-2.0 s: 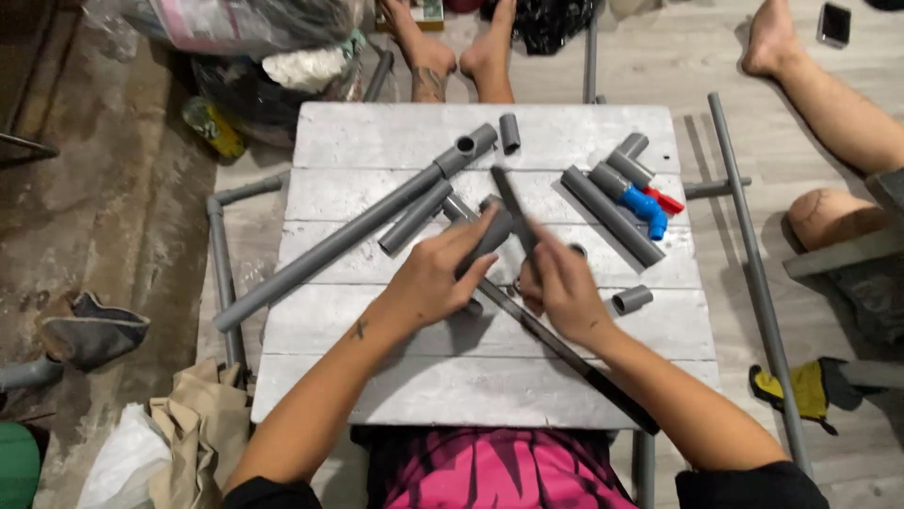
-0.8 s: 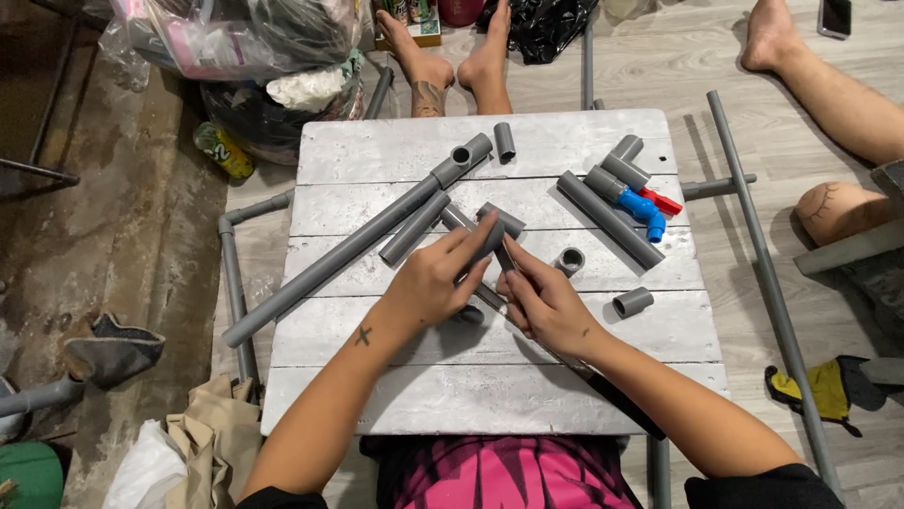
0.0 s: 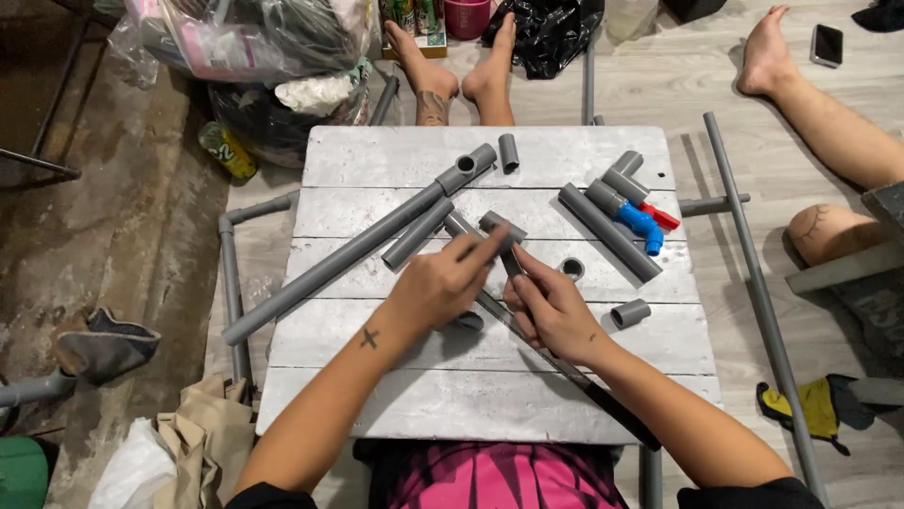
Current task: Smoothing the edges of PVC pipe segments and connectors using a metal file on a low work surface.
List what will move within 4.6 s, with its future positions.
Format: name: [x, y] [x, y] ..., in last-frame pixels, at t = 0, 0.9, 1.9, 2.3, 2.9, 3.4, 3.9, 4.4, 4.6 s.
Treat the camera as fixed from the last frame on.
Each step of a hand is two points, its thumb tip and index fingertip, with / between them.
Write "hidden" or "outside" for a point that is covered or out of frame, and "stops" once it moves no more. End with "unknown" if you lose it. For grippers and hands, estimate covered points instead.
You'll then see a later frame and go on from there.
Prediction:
gray PVC pipe with angled cut end: [451, 281] [444, 277] [457, 287] [440, 277] [459, 279] [446, 277] [425, 268] [427, 283] [438, 283]
left hand: [488, 261]/[507, 224] [483, 255]/[504, 218] [493, 274]/[512, 231] [484, 260]/[499, 220] [494, 269]/[512, 225] [484, 265]/[503, 228] [458, 246]/[467, 201] [462, 251]/[480, 212] [475, 266]/[487, 219]
right hand: [526, 280]/[506, 239] [522, 277]/[505, 239] [525, 274]/[503, 237] [521, 280]/[499, 241] [521, 270]/[500, 238] [517, 271]/[500, 235] [521, 276]/[497, 237] [512, 285]/[485, 247] [512, 286]/[485, 248]

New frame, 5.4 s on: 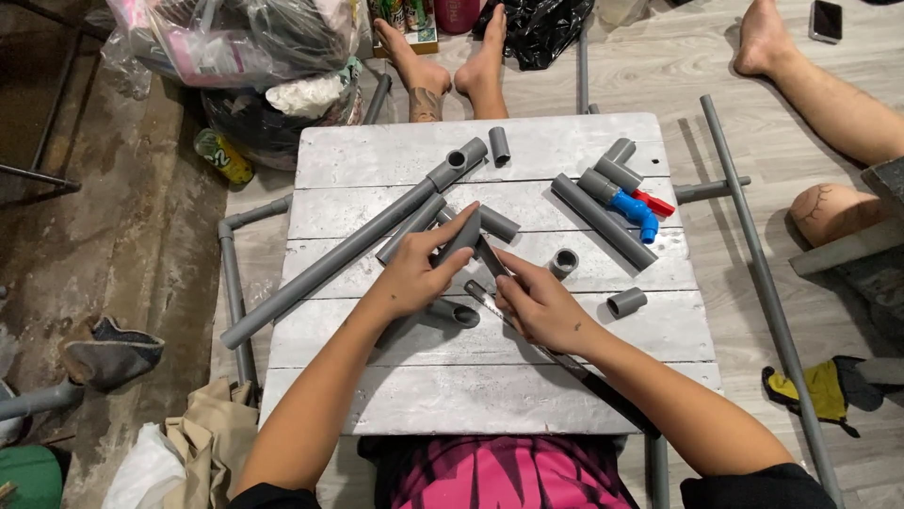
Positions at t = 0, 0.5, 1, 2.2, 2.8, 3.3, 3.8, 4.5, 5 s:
gray PVC pipe with angled cut end: [434, 274] [440, 276] [435, 271] [458, 284] [441, 280] [455, 281] [451, 282] [433, 271] [425, 266]
left hand: [466, 250]/[474, 206] [475, 257]/[487, 209] [469, 258]/[486, 211] [494, 271]/[511, 228] [478, 267]/[500, 222] [488, 271]/[510, 223] [487, 270]/[507, 227] [472, 260]/[490, 218] [461, 254]/[474, 209]
right hand: [507, 278]/[481, 244] [507, 279]/[484, 248] [506, 278]/[484, 252] [512, 273]/[488, 261] [499, 275]/[479, 260] [507, 265]/[487, 256] [506, 275]/[484, 261] [502, 280]/[482, 253] [500, 285]/[480, 249]

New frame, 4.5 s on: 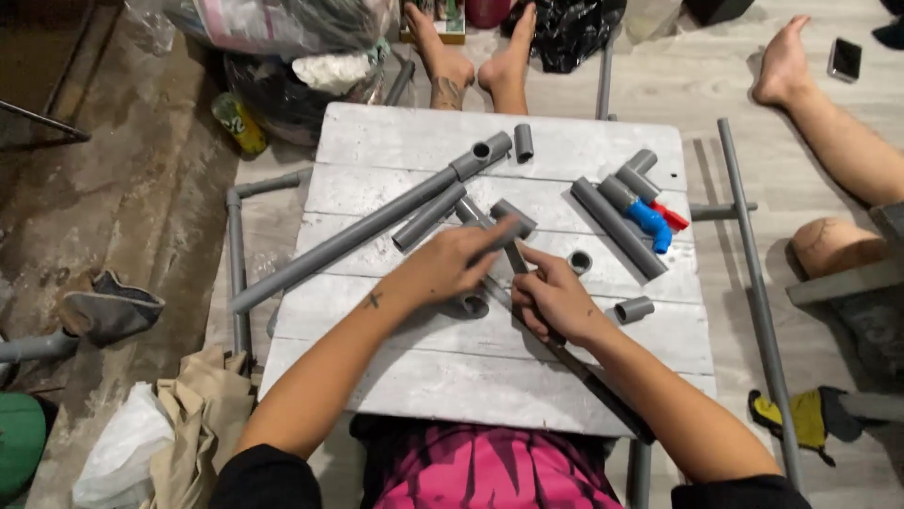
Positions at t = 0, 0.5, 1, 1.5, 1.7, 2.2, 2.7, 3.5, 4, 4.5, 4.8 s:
gray PVC pipe with angled cut end: [455, 264] [447, 259] [453, 259] [441, 254] [460, 265] [463, 271] [439, 249] [457, 267] [473, 279] [452, 253] [453, 255]
left hand: [494, 257]/[517, 217] [484, 250]/[502, 207] [491, 252]/[511, 207] [475, 241]/[496, 197] [495, 258]/[523, 216] [499, 268]/[527, 229] [478, 243]/[499, 202] [494, 264]/[526, 223] [509, 280]/[542, 241] [486, 249]/[516, 210] [487, 253]/[517, 214]

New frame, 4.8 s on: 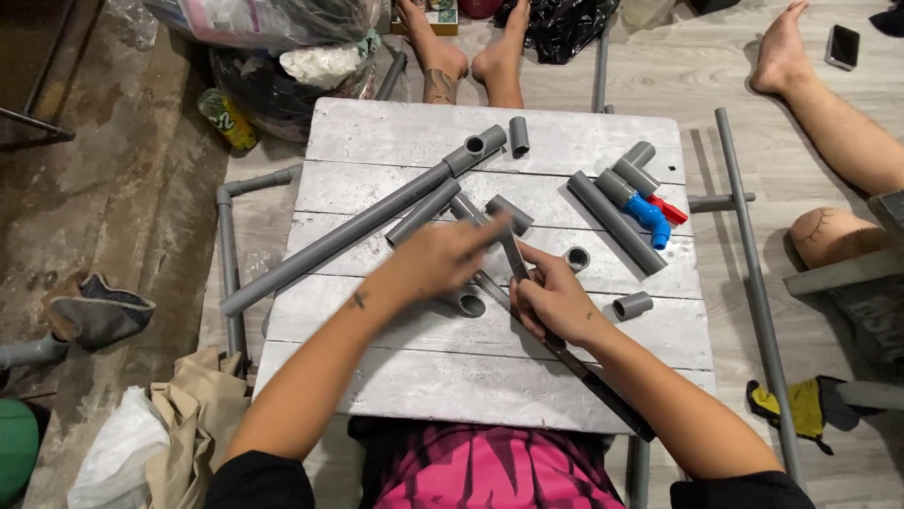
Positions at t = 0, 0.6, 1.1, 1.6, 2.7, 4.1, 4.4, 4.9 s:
gray PVC pipe with angled cut end: [448, 256] [465, 276] [432, 249] [440, 279] [442, 282] [468, 316] [465, 314] [457, 313]
flat metal file with rounded tip: [523, 277] [523, 275] [521, 277] [526, 271] [531, 260] [520, 245] [513, 248] [515, 258]
left hand: [482, 253]/[512, 214] [500, 275]/[534, 239] [474, 228]/[488, 176] [453, 240]/[494, 210] [460, 221]/[490, 244] [506, 263]/[513, 241] [506, 262]/[511, 271] [488, 241]/[507, 220]
right hand: [524, 293]/[499, 238] [526, 291]/[498, 264] [523, 298]/[494, 242] [527, 289]/[497, 232] [526, 268]/[509, 219] [523, 266]/[504, 225] [518, 272]/[502, 227] [524, 284]/[501, 233]

